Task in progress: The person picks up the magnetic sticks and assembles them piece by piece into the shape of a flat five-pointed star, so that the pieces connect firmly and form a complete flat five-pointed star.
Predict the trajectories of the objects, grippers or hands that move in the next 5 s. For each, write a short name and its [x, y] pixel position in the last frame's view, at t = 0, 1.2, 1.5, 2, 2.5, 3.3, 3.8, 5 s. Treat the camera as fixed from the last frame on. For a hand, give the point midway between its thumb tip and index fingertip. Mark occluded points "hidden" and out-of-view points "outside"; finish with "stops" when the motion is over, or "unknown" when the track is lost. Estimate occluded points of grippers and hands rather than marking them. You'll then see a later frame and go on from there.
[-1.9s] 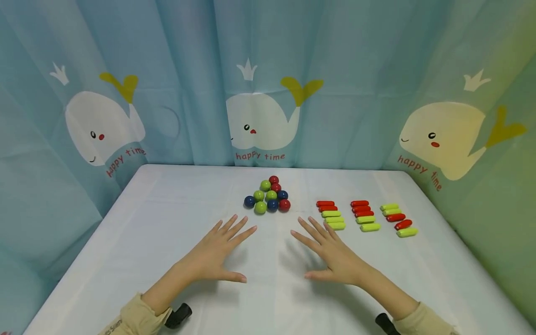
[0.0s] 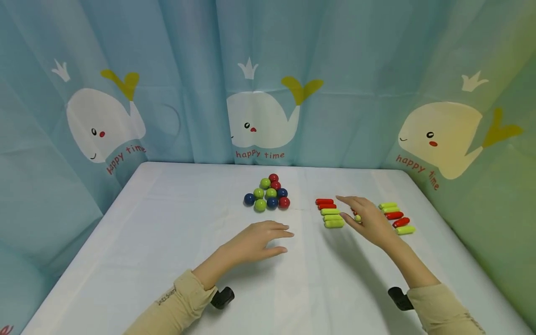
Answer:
lime green magnetic stick: [334, 224] [334, 224] [336, 225] [336, 225] [338, 229] [327, 237] [314, 239] [257, 236]
left hand: [301, 244] [349, 222] [351, 225] [345, 225] [346, 228] [335, 239] [325, 238] [270, 236]
right hand: [349, 207] [380, 199] [381, 200] [381, 200] [381, 201] [369, 204] [351, 210] [302, 215]

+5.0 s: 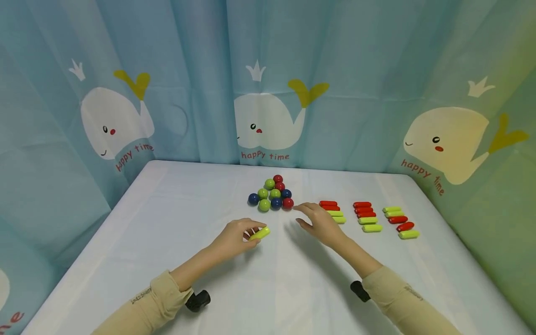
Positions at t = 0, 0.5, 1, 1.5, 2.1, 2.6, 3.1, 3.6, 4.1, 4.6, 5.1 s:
lime green magnetic stick: [260, 234] [242, 232] [235, 230] [235, 229] [237, 227] [240, 224] [243, 231] [244, 238] [244, 240] [240, 244] [240, 245]
green magnetic ball: [264, 205] [264, 205] [264, 204] [263, 203] [260, 204] [254, 208] [250, 215] [251, 221] [251, 222] [245, 224] [243, 225]
left hand: [273, 235] [255, 232] [248, 232] [248, 228] [250, 227] [253, 224] [256, 227] [259, 226] [259, 227] stops
right hand: [305, 215] [286, 211] [273, 205] [271, 205] [268, 205] [264, 206] [262, 213] [268, 218] [300, 212] [330, 212] [342, 218]

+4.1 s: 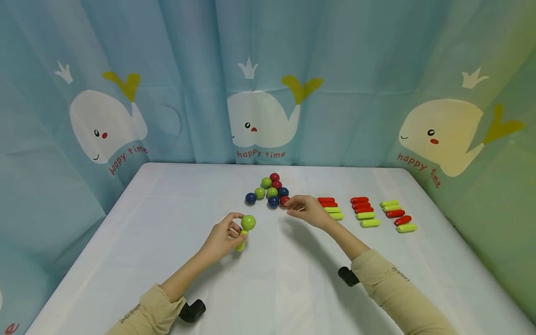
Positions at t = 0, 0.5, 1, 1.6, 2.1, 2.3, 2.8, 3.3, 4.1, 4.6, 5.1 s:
lime green magnetic stick: [336, 216] [336, 216] [332, 217] [333, 220] [332, 222] [328, 221] [311, 224] [299, 221] [274, 215] [264, 216] [259, 217]
right hand: [297, 210] [327, 209] [340, 215] [344, 221] [341, 224] [337, 223] [321, 226] [306, 223] [281, 216] [272, 217] [267, 217]

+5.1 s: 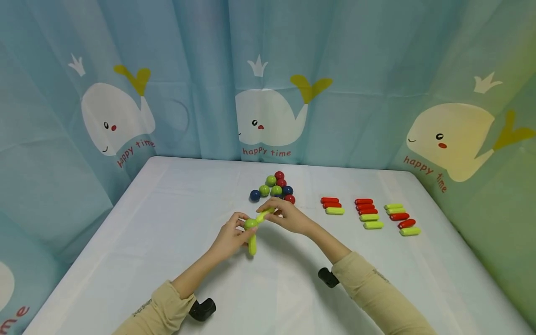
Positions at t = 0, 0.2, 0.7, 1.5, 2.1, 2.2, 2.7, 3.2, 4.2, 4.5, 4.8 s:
lime green magnetic stick: [252, 245] [250, 245] [245, 245] [244, 243] [244, 241] [243, 239] [243, 236] [245, 236] [254, 246] [257, 247] [259, 247]
green magnetic ball: [251, 225] [247, 225] [241, 226] [241, 223] [241, 222] [240, 221] [240, 218] [241, 218] [247, 229] stops
lime green magnetic stick: [264, 215] [260, 215] [254, 214] [254, 211] [253, 210] [252, 209] [252, 207] [254, 208] [260, 219] stops
green magnetic ball: [264, 190] [264, 190] [264, 190] [264, 190] [265, 190] [266, 188] [271, 189] [267, 198] [269, 210] stops
left hand: [264, 225] [263, 223] [256, 224] [256, 222] [255, 220] [255, 218] [255, 216] [256, 216] [260, 232] stops
right hand: [272, 215] [271, 211] [280, 194] [271, 190] [274, 189] [275, 188] [281, 188] [279, 196] [280, 210] stops

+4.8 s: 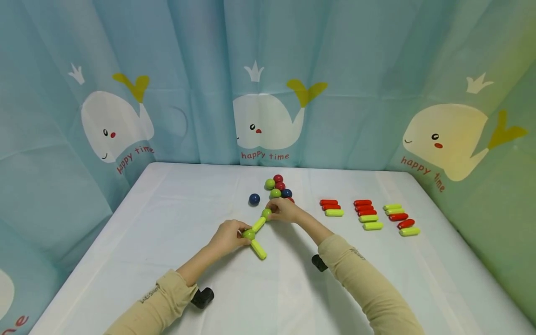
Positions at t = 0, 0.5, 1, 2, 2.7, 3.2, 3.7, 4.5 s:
green magnetic ball: [276, 194] [276, 194] [276, 194] [274, 193] [275, 191] [275, 190] [277, 187] [281, 216]
left hand: [262, 236] [261, 238] [257, 242] [264, 253] stops
right hand: [278, 214] [278, 213] [284, 198] [285, 193] [282, 190] [285, 188] [286, 190] [290, 217]

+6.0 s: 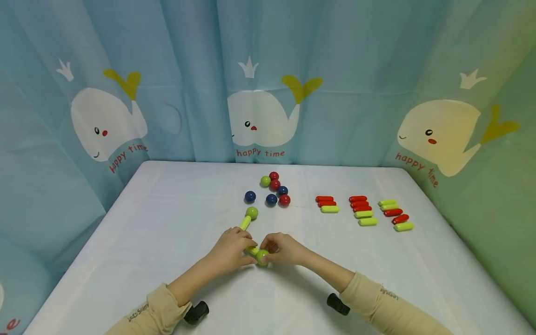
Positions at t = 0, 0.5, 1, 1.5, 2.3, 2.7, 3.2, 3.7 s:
lime green magnetic stick: [330, 208] [330, 208] [329, 209] [329, 214] [307, 221] [284, 231] [266, 246] [266, 246]
right hand: [273, 256] [313, 229] [339, 210] [339, 216] [316, 224] [293, 234] [276, 248] [277, 247]

